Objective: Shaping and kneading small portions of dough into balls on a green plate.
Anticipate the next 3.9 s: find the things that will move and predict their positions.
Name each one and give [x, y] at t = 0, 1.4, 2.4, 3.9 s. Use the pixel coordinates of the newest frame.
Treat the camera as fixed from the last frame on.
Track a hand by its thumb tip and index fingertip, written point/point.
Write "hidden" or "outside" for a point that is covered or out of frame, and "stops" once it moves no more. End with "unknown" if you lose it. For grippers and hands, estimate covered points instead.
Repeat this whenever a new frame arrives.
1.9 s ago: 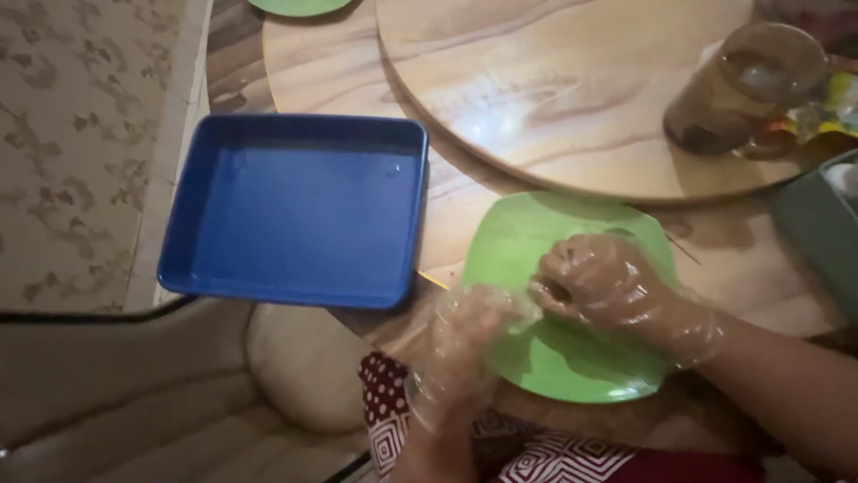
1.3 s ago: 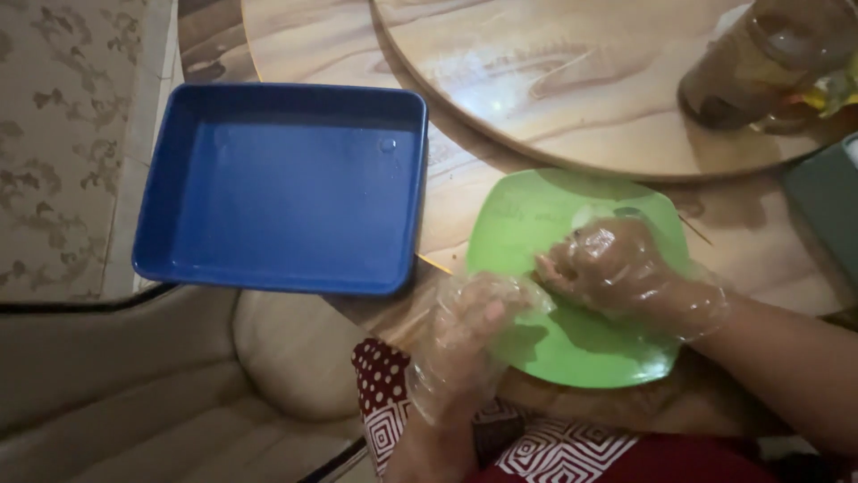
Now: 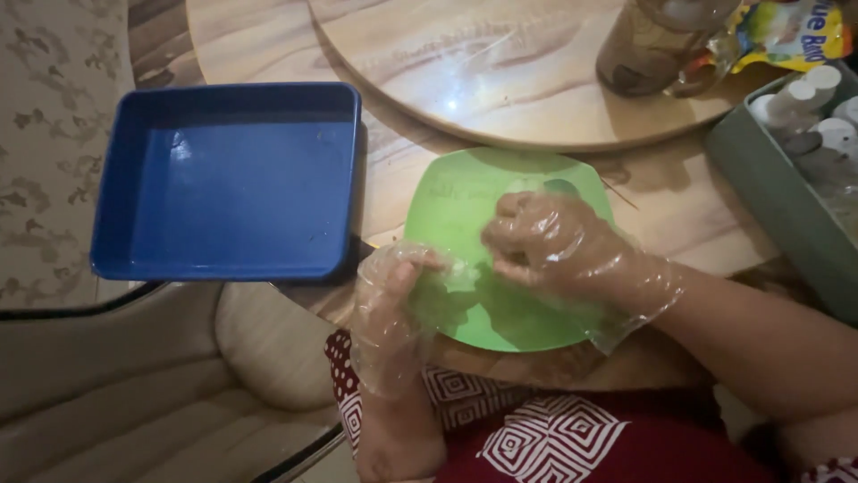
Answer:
brown dough ball: hidden [497, 263] hidden [502, 246]
left hand: [406, 264]/[441, 260] [420, 278]/[447, 272] [422, 286]/[454, 274] [457, 270]/[462, 274]
right hand: [502, 260]/[499, 252] [470, 237]/[489, 259] [466, 260]/[492, 258] [511, 113]/[555, 168]

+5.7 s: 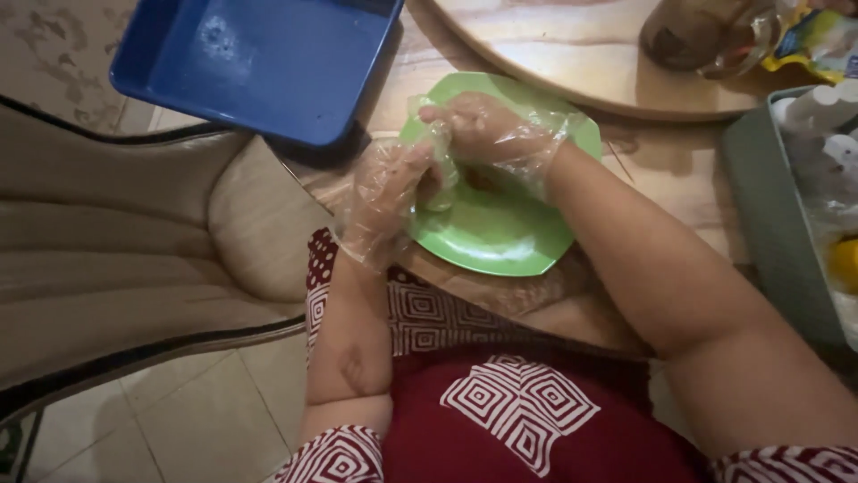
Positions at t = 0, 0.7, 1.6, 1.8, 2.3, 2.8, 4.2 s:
brown dough ball: [485, 174] [496, 161] [503, 168] [512, 170] stops
left hand: [425, 143]/[422, 151] [417, 176]/[420, 160] [422, 197]/[427, 186] [422, 196]/[429, 185] [422, 195]/[431, 182] [421, 187]/[432, 173] [421, 181]/[437, 164]
right hand: [429, 118]/[440, 143] [512, 44]/[499, 66] [447, 131]/[474, 165] [459, 127]/[484, 168] [446, 121]/[478, 160] stops

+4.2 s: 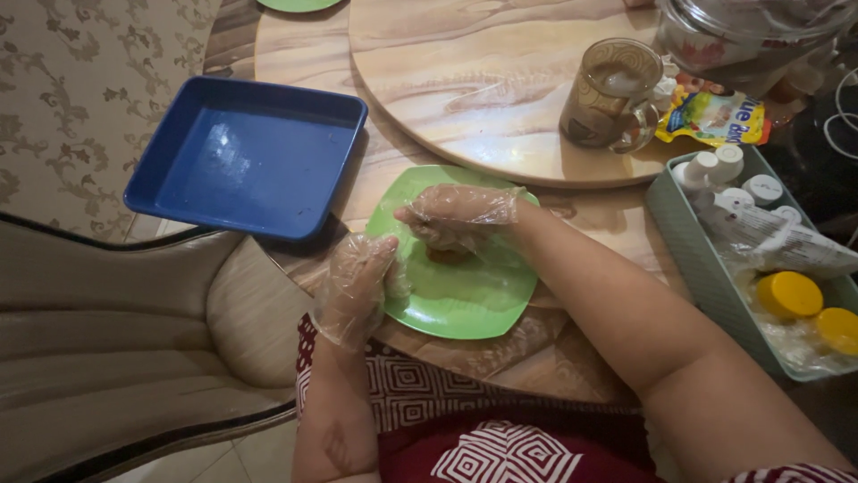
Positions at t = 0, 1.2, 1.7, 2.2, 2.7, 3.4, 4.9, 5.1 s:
left hand: [383, 259]/[394, 243] [375, 344]/[345, 392] [301, 380]/[301, 408] [389, 239]/[376, 229] [415, 246]/[408, 249] [418, 243]/[411, 248] [418, 242]/[414, 238] [422, 239]/[418, 241]
right hand: [393, 214]/[427, 237] [389, 213]/[424, 226] [391, 211]/[425, 229] [402, 198]/[437, 221] [411, 206]/[429, 219] [409, 199]/[412, 206] [399, 199]/[423, 222] [398, 200]/[422, 224]

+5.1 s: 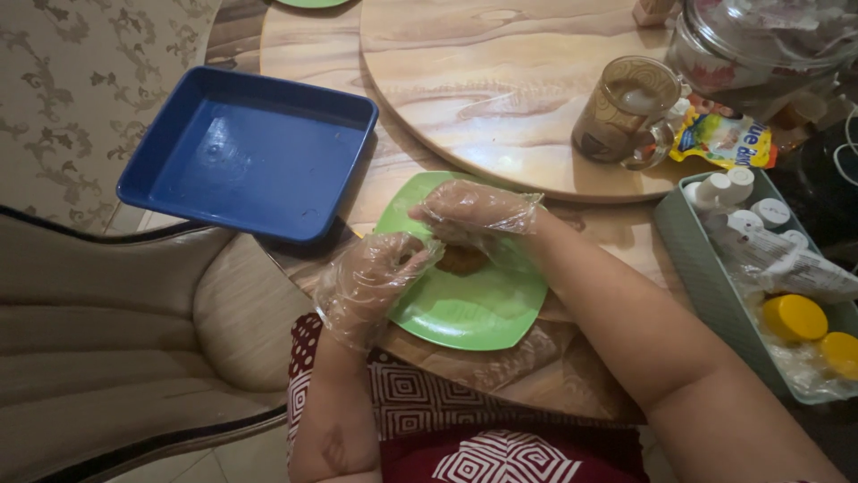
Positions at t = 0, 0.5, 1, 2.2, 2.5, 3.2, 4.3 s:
left hand: [433, 246]/[427, 247] [426, 275]/[425, 267] [438, 263]/[432, 256] [428, 254]/[426, 247] [429, 245]/[425, 241] [426, 253]/[424, 247] [421, 259]/[421, 243]
right hand: [414, 205]/[437, 230] [427, 211]/[441, 237] [463, 180]/[504, 211] [496, 226]/[503, 228] [466, 249]/[495, 234] [473, 241]/[500, 243] [486, 258]/[509, 250]

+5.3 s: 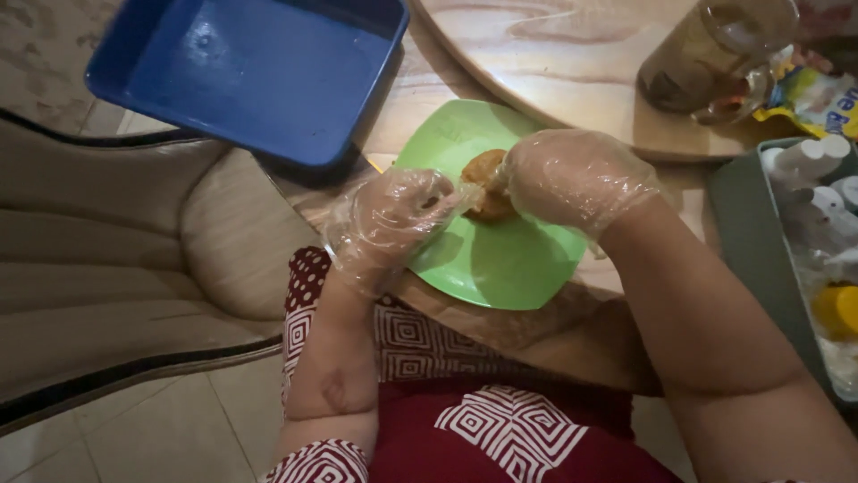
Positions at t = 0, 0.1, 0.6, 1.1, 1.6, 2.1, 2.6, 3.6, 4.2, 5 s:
left hand: [427, 216]/[435, 198] [429, 215]/[433, 199] [440, 209]/[444, 198] [450, 180]/[444, 178] [460, 197]/[453, 202] [455, 194]/[450, 198] [449, 186]/[445, 193] [443, 176]/[438, 177] [450, 181]/[443, 184] [442, 195]/[441, 190]
right hand: [506, 191]/[535, 202] [474, 200]/[521, 203] [466, 219]/[518, 205] [507, 189]/[485, 184] [497, 196]/[497, 187] [492, 188]/[483, 185] [482, 211]/[485, 195] [492, 208]/[490, 187] [511, 202]/[500, 195] [568, 163]/[509, 179]

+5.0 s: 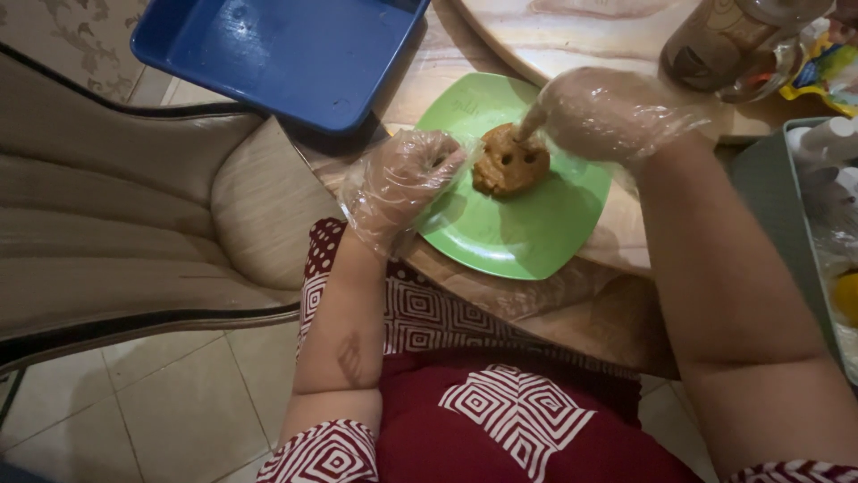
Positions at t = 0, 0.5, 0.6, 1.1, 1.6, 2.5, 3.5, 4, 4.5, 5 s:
left hand: [456, 162]/[455, 157] [455, 155]/[452, 160] [455, 155]/[452, 160] [459, 169]/[457, 159] [452, 173]/[456, 157] [461, 169]/[455, 156] [454, 172]/[458, 158] [468, 159]/[460, 165] [460, 160]/[459, 158] [472, 154]/[462, 162]
right hand: [579, 126]/[521, 144] [577, 137]/[521, 169] [575, 139]/[522, 168] [562, 141]/[525, 167] [568, 140]/[524, 169] [523, 156]/[504, 160] [568, 126]/[520, 150] [533, 140]/[521, 140] [517, 156]/[523, 145] [530, 152]/[525, 141]

